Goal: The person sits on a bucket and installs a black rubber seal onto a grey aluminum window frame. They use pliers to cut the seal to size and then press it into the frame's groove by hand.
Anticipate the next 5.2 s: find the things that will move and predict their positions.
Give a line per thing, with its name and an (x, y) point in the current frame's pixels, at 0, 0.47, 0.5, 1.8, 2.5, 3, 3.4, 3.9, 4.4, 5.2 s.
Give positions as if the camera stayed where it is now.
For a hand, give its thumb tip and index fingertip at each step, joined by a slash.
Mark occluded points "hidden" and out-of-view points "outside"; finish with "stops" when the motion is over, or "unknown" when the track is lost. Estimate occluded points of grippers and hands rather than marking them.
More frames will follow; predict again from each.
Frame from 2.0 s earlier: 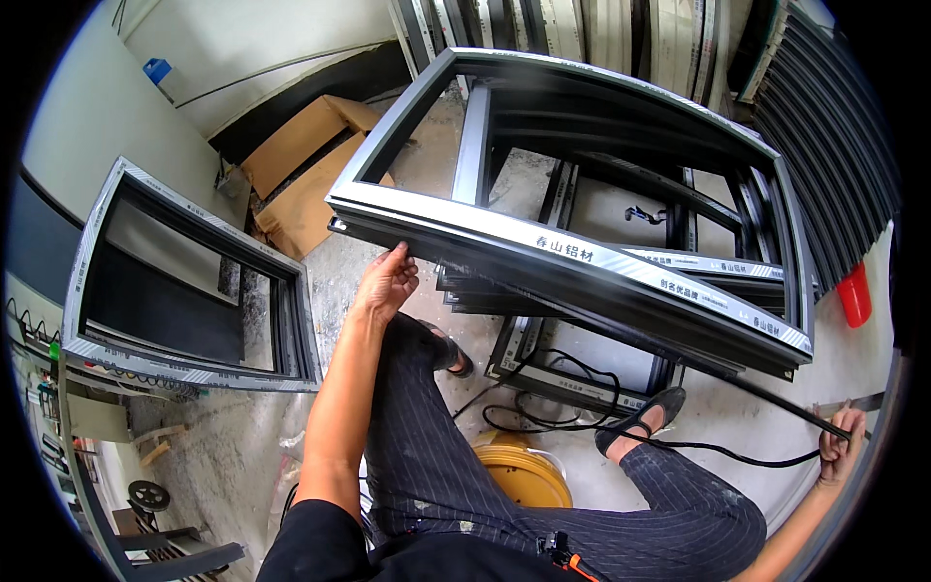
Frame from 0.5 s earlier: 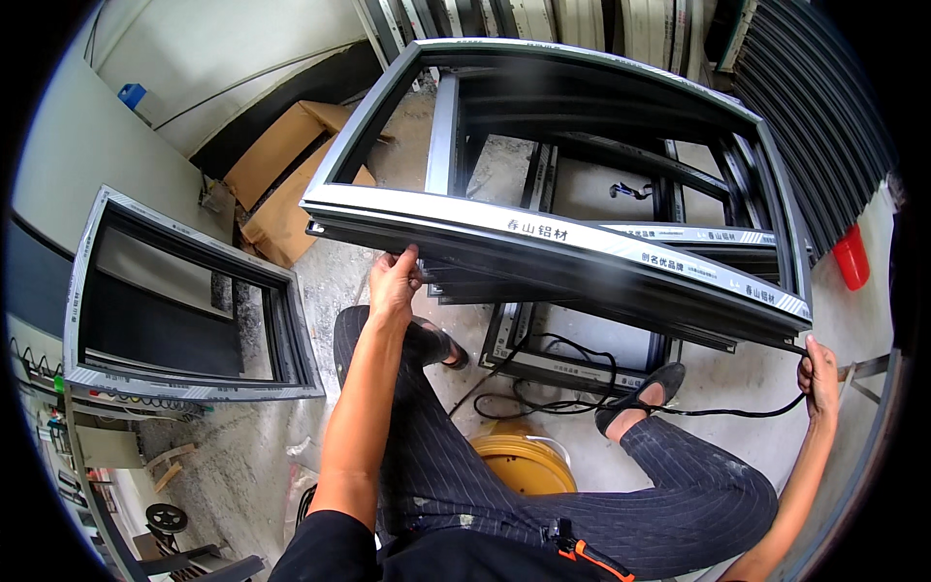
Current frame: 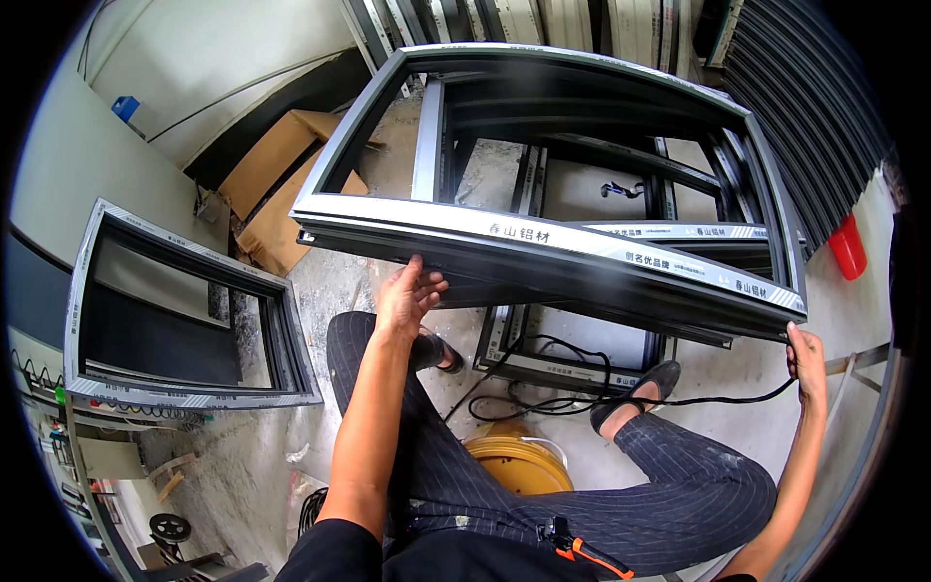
grey aluminum window frame: (553, 178) (561, 176) (560, 176) (589, 172) (591, 174) (612, 183) (619, 183) (621, 186) (582, 167) (589, 186)
black rubber seal strip: (676, 320) (685, 316) (684, 315) (699, 319) (702, 321) (715, 331) (720, 333) (726, 333) (739, 320) (630, 415)
left hand: (414, 253)/(429, 270) (455, 263)/(463, 281) (455, 263)/(464, 281) (619, 295)/(620, 316) (382, 248)/(419, 267) (652, 303)/(656, 322) (688, 315)/(685, 331) (571, 290)/(582, 308) (575, 227)/(566, 200) (466, 246)/(459, 235)
right hand: (793, 323)/(796, 352) (783, 321)/(785, 353) (783, 321)/(785, 352) (771, 323)/(774, 355) (768, 328)/(770, 357) (763, 330)/(764, 356) (760, 327)/(761, 349) (764, 337)/(770, 354) (770, 291)/(768, 279) (660, 456)/(666, 434)

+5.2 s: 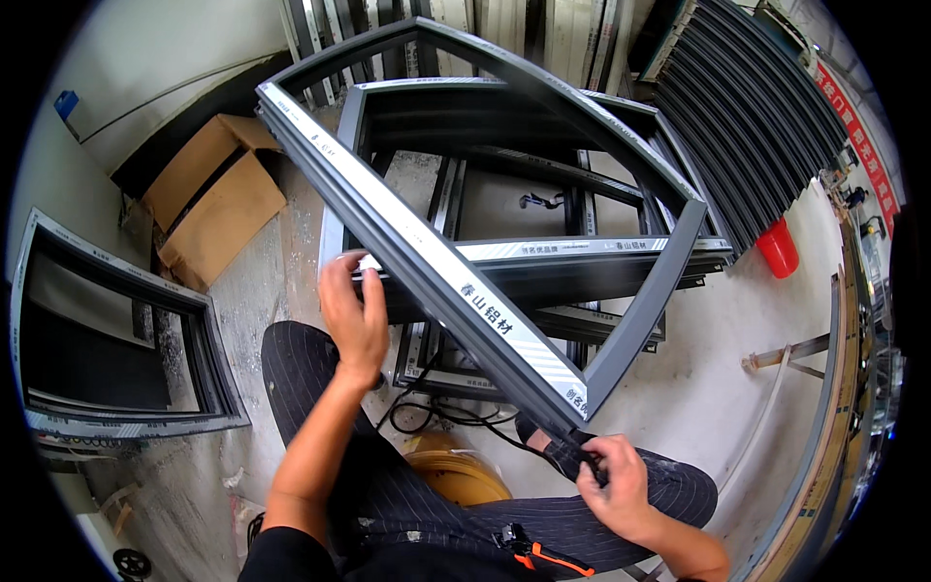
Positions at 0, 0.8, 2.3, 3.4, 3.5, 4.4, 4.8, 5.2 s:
grey aluminum window frame: (502, 204) (500, 214) (503, 230) (516, 226) (519, 226) (520, 243) (555, 225) (554, 227)
black rubber seal strip: (553, 429) (541, 415) (552, 441) (563, 443) (565, 441) (512, 379) (434, 455) (423, 447)
left hand: (374, 268)/(367, 257) (430, 305)/(434, 321) (486, 365)/(489, 377) (531, 416)/(525, 424) (499, 383)/(497, 397) (397, 370)/(435, 358) (409, 290)/(442, 305) (418, 430)/(454, 442)
right hand: (589, 467)/(592, 446) (598, 465)/(590, 456) (576, 464)/(564, 469) (575, 459)/(575, 464) (575, 460)/(576, 462) (553, 394)/(578, 401) (528, 380)/(554, 382) (516, 519)/(519, 499)

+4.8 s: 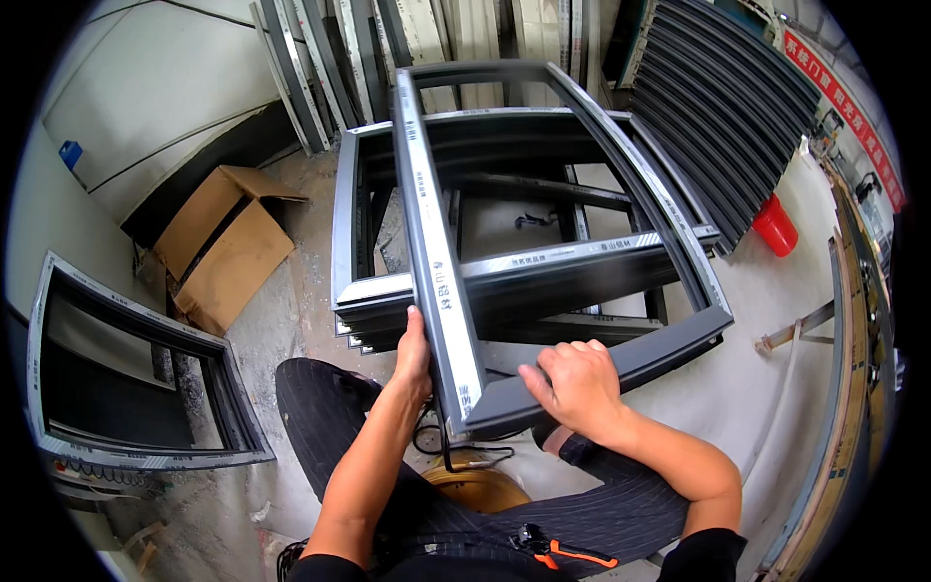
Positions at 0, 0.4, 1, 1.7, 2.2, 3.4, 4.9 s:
black rubber seal strip: (448, 454) (438, 448) (440, 433) (436, 425) (432, 425) stops
orange-handled pliers: (559, 550) (559, 550) (529, 535) (522, 507) (515, 464) (520, 494) (499, 457)
left hand: (415, 313)/(447, 324) (434, 438)/(469, 447) (449, 452)/(463, 459) (446, 446)/(459, 453) (448, 443)/(456, 453) (450, 444)/(457, 454) (444, 444)/(441, 447)
right hand: (526, 377)/(552, 378) (533, 511)/(533, 491) (512, 542)/(517, 514) (504, 520)/(511, 490) (496, 481)/(499, 458) (499, 493)/(477, 490) (491, 467)/(498, 453)

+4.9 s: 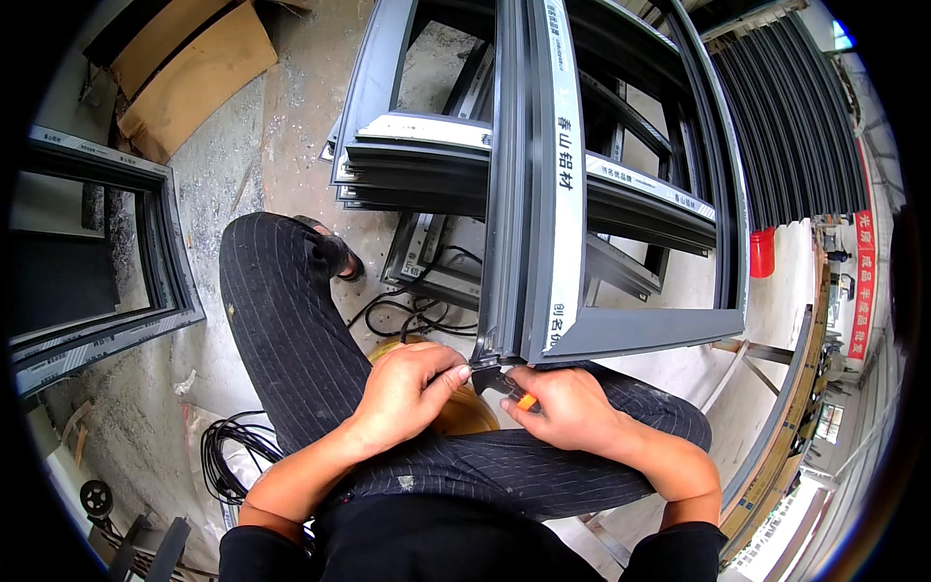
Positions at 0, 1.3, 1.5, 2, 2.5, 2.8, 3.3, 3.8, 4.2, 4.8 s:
grey aluminum window frame: (626, 163) (626, 163) (626, 163) (626, 163) (626, 163) (622, 175) (623, 168) (563, 148) stops
black rubber seal strip: (477, 364) (493, 378) (471, 396) (495, 385) (510, 372) (508, 364) (513, 368) (543, 325) (529, 316) (531, 316)
orange-handled pliers: (516, 393) (527, 501) stops
left hand: (467, 374)/(457, 373) (463, 347)/(465, 349) (476, 345)/(475, 348) (464, 341)/(471, 355) (487, 358)/(486, 365) (488, 356)/(487, 367) (500, 354)/(504, 352) (329, 232)/(344, 234) (314, 224)/(329, 228) (312, 226)/(328, 227)
right hand: (513, 409)/(520, 391) (505, 409)/(514, 392) (481, 427)/(472, 425) (517, 417)/(523, 407) (540, 379)/(541, 362) (542, 372)/(539, 358) (541, 375)/(536, 355) (654, 384)/(654, 366) (642, 359)/(639, 345) (635, 352)/(642, 344)

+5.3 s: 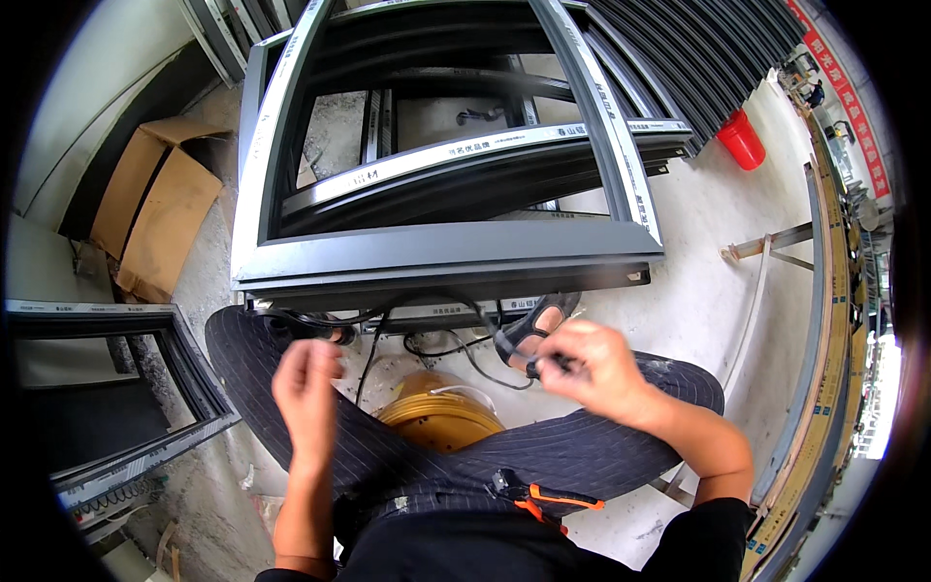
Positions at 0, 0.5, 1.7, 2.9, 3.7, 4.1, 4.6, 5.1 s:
black rubber seal strip: (429, 297) (433, 339) (357, 376) (359, 372) (364, 371) (339, 335) (369, 344) (375, 338)
orange-handled pliers: (538, 496) (538, 496) (499, 451) (482, 426) (484, 424) (521, 451) (533, 513) (550, 501)
left hand: (334, 347)/(339, 353) (469, 401)/(465, 394) (423, 409)/(419, 409) (446, 424)/(441, 429) (450, 420)/(443, 426) (424, 368)/(425, 363) (536, 407)/(555, 392) (566, 390)/(586, 362)
right hand: (547, 365)/(547, 358) (498, 396)/(500, 372) (471, 455)/(455, 425) (470, 446)/(477, 438) (473, 434)/(496, 434) (505, 445)/(479, 456) (538, 533)/(540, 505) (529, 383)/(522, 358)

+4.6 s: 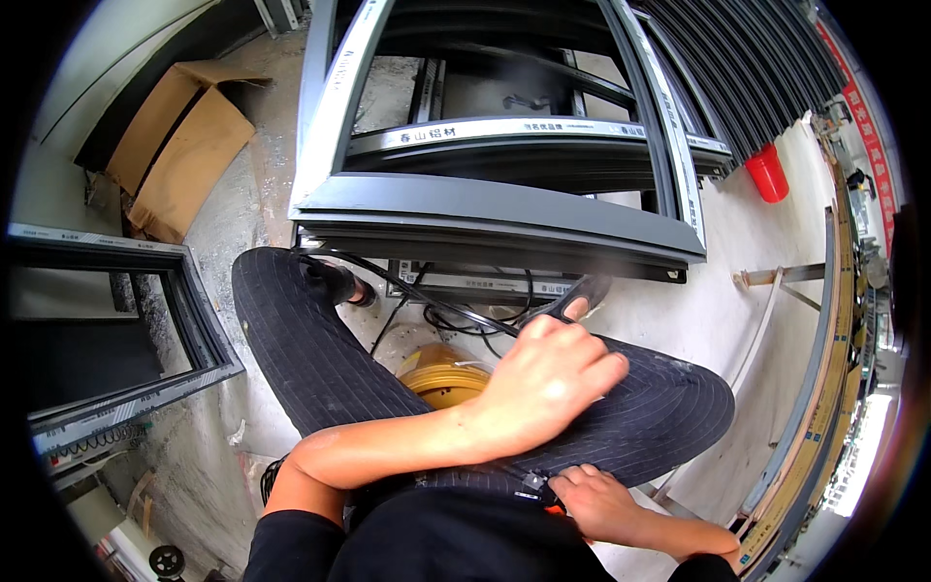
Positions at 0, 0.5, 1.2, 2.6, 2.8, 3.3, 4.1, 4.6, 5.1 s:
grey aluminum window frame: (502, 113) (502, 113) (502, 113) (508, 119) (508, 121) (515, 123) (514, 123) (519, 123) (523, 123)
black rubber seal strip: (429, 298) (441, 292) (465, 272) (501, 266) (504, 267) (518, 267) stops
orange-handled pliers: (547, 495) (565, 484) stops
left hand: (589, 380)/(611, 366) (628, 362)/(652, 336) (323, 248)/(328, 253) (420, 249)/(441, 264) (439, 255)/(454, 268) (496, 258)/(502, 265) (448, 264)/(463, 277) (549, 266)/(551, 275) (588, 269)/(588, 275)
right hand: (551, 515)/(555, 487) (584, 356)/(579, 331) (620, 276)/(604, 290) (608, 264)/(608, 299) (606, 264)/(607, 299) (605, 264)/(606, 298) (599, 265)/(600, 300) (609, 270)/(609, 301) (606, 270)/(603, 298)

